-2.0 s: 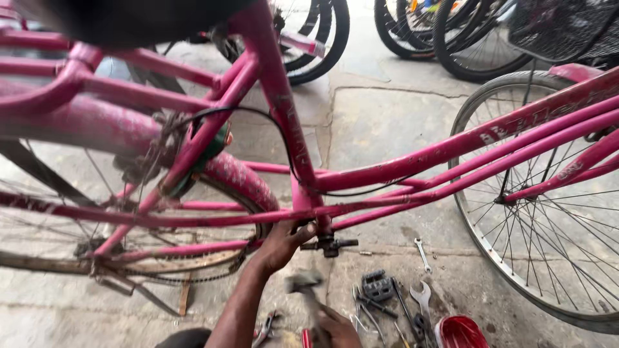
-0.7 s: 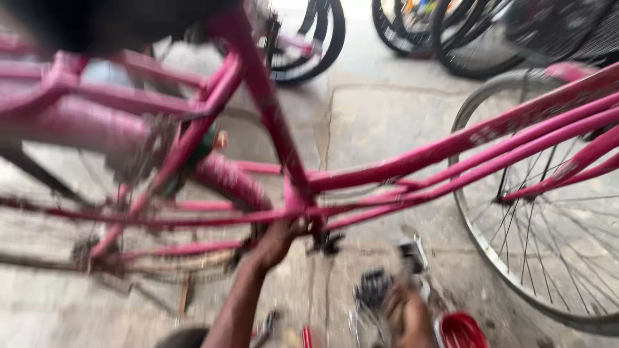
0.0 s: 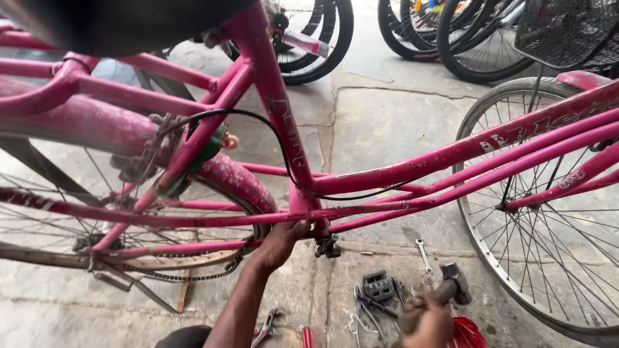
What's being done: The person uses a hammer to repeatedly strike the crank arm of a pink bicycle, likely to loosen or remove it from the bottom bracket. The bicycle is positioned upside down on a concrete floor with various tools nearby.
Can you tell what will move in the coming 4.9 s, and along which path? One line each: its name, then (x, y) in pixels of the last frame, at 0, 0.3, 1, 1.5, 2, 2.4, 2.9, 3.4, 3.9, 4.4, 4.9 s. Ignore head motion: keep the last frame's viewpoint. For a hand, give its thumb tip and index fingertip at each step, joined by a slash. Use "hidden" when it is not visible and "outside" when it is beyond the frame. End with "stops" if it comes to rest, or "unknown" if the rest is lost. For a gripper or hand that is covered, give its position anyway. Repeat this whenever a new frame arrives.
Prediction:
hammer with wooden handle: (448, 288) (356, 256) (302, 312) (414, 270) (414, 287) (430, 280) (351, 264) (315, 263) (313, 261) (310, 296) (360, 267)
left hand: (308, 220)/(321, 224) (304, 219)/(317, 215) (305, 218)/(317, 216) (310, 220)/(322, 223) (309, 219)/(319, 223) (309, 219)/(320, 221) (301, 217)/(316, 208) (285, 231)/(290, 222) (279, 233)/(287, 222) (319, 222)/(312, 216) (324, 217)/(322, 209)
right hand: (409, 284)/(416, 275) (344, 307)/(364, 267) (325, 310)/(326, 296) (356, 296)/(362, 283) (346, 292)/(352, 280) (385, 295)/(384, 286) (339, 307)/(339, 297) (314, 293)/(315, 294) (312, 298)/(315, 298) (310, 326)/(307, 315) (355, 289)/(351, 285)

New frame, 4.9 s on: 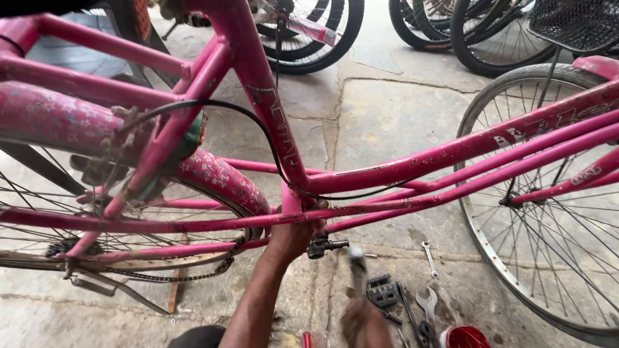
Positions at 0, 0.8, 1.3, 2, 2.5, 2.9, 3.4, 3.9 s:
hammer with wooden handle: (359, 273) (364, 265) (351, 270) (355, 266) (339, 263) (485, 282) (337, 265) (319, 266)
left hand: (321, 219)/(319, 210) (311, 216)/(306, 215) (316, 211)/(315, 219) (310, 212)/(309, 210) (312, 212)/(312, 216) (313, 210)/(311, 211) (309, 210)/(307, 208) (310, 213)/(312, 215)
right hand: (353, 296)/(348, 291) (359, 308)/(360, 289) (343, 316)/(352, 295) (341, 326)/(351, 284) (353, 300)/(374, 265) (436, 303)/(462, 286) (318, 314)/(316, 302) (294, 320)/(300, 312)

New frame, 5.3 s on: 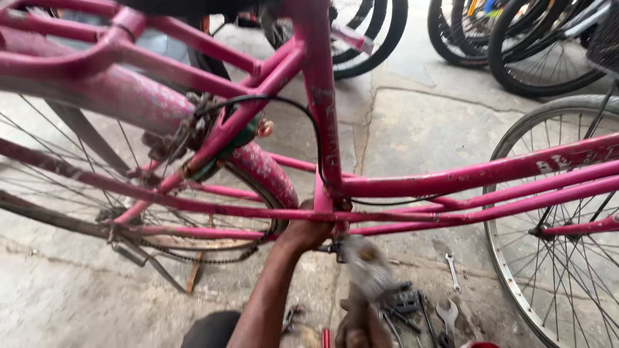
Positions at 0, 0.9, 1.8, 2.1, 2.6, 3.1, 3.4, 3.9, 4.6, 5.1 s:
hammer with wooden handle: (366, 274) (377, 307) (377, 271) (448, 298) (420, 272) (360, 262) (501, 316) (412, 284) (327, 275) (365, 293)
right hand: (334, 313)/(350, 292) (355, 299)/(357, 307) (352, 308)/(357, 298) (417, 302)/(414, 295) (388, 312)/(394, 300) (338, 312)/(343, 295) (411, 325)/(424, 305) (377, 331)/(384, 305) (319, 304)/(329, 284) (345, 313)/(341, 306)

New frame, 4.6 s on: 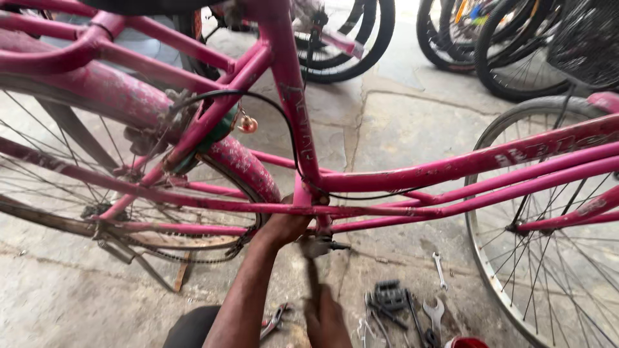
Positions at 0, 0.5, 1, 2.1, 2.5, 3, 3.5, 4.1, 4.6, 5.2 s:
hammer with wooden handle: (312, 266) (350, 284) (349, 272) (353, 266) (429, 285) (370, 264) (340, 272) (336, 260) (519, 343) (372, 285)
dark metal crank piece with cross pin: (327, 245) (321, 245) (319, 247) stops
left hand: (322, 202)/(321, 203) (321, 206)/(323, 204) (322, 205)/(324, 207) (318, 207)/(320, 204) (318, 205)/(319, 204) (319, 207)/(319, 208) (316, 208)/(315, 207) (315, 205)/(314, 200) (320, 207)/(319, 208) (314, 213)/(317, 212)
right hand: (304, 293)/(315, 275) (330, 303)/(327, 297) (330, 301)/(331, 292) (344, 283)/(344, 281) (417, 290)/(405, 294) (352, 298)/(354, 283) (320, 302)/(322, 289) (352, 293)/(354, 284) (418, 329)/(417, 306) outside/(431, 321)

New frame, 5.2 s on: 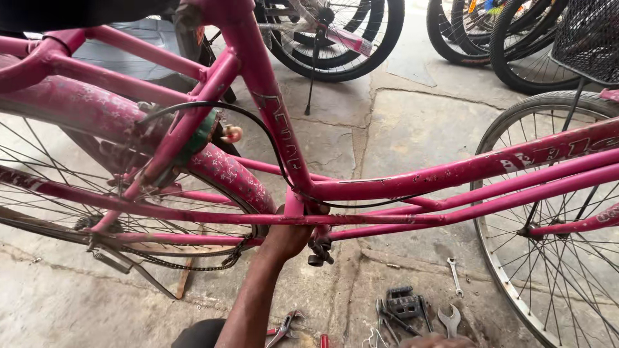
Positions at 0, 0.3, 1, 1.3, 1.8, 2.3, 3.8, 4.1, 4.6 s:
hammer with wooden handle: (377, 290) (336, 273) (348, 275) (426, 317) (394, 325) (314, 308) (431, 292) (366, 269) (360, 270)
left hand: (316, 216)/(319, 215) (316, 214)/(315, 210) (322, 209)/(325, 204) (322, 212)/(319, 212) (317, 210)/(323, 208) (320, 212)/(321, 213) (323, 207)/(322, 205) (319, 206)/(317, 202) (319, 210)/(320, 207)
right hand: outside/(439, 331) (307, 321)/(314, 301) (320, 325)/(334, 306) (345, 317)/(356, 293) (326, 318)/(338, 304) (298, 323)/(303, 305) (427, 291)/(418, 290) (339, 317)/(340, 303) (341, 305)/(348, 289)

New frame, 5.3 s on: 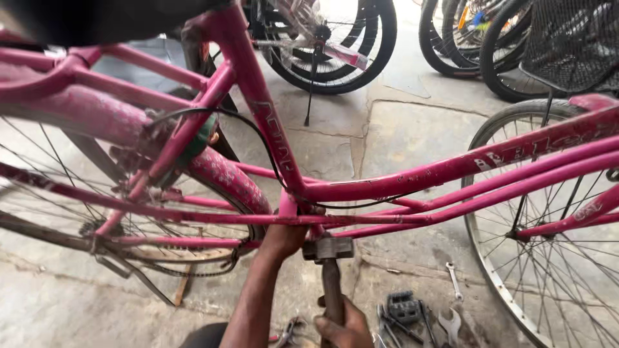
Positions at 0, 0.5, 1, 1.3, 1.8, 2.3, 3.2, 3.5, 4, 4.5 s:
hammer with wooden handle: (330, 268) (305, 277) (307, 273) (307, 283) (310, 305) (340, 288) (403, 310) (355, 273) (384, 284) (486, 284)
left hand: (315, 208)/(312, 195) (314, 214)/(312, 209) (314, 214)/(315, 213) (309, 221)/(309, 221) (311, 215)/(313, 210) (312, 215)/(313, 215) (314, 215)/(313, 217) (311, 214)/(305, 200) (311, 213)/(312, 211) (311, 214)/(312, 213)
right hand: (314, 317)/(320, 304) (293, 316)/(297, 306) (303, 306)/(310, 282) (304, 324)/(306, 302) (302, 325)/(297, 329) (321, 313)/(319, 303) (383, 291)/(380, 299) (329, 315)/(333, 304) (353, 297)/(355, 294) (425, 305)/(437, 298)

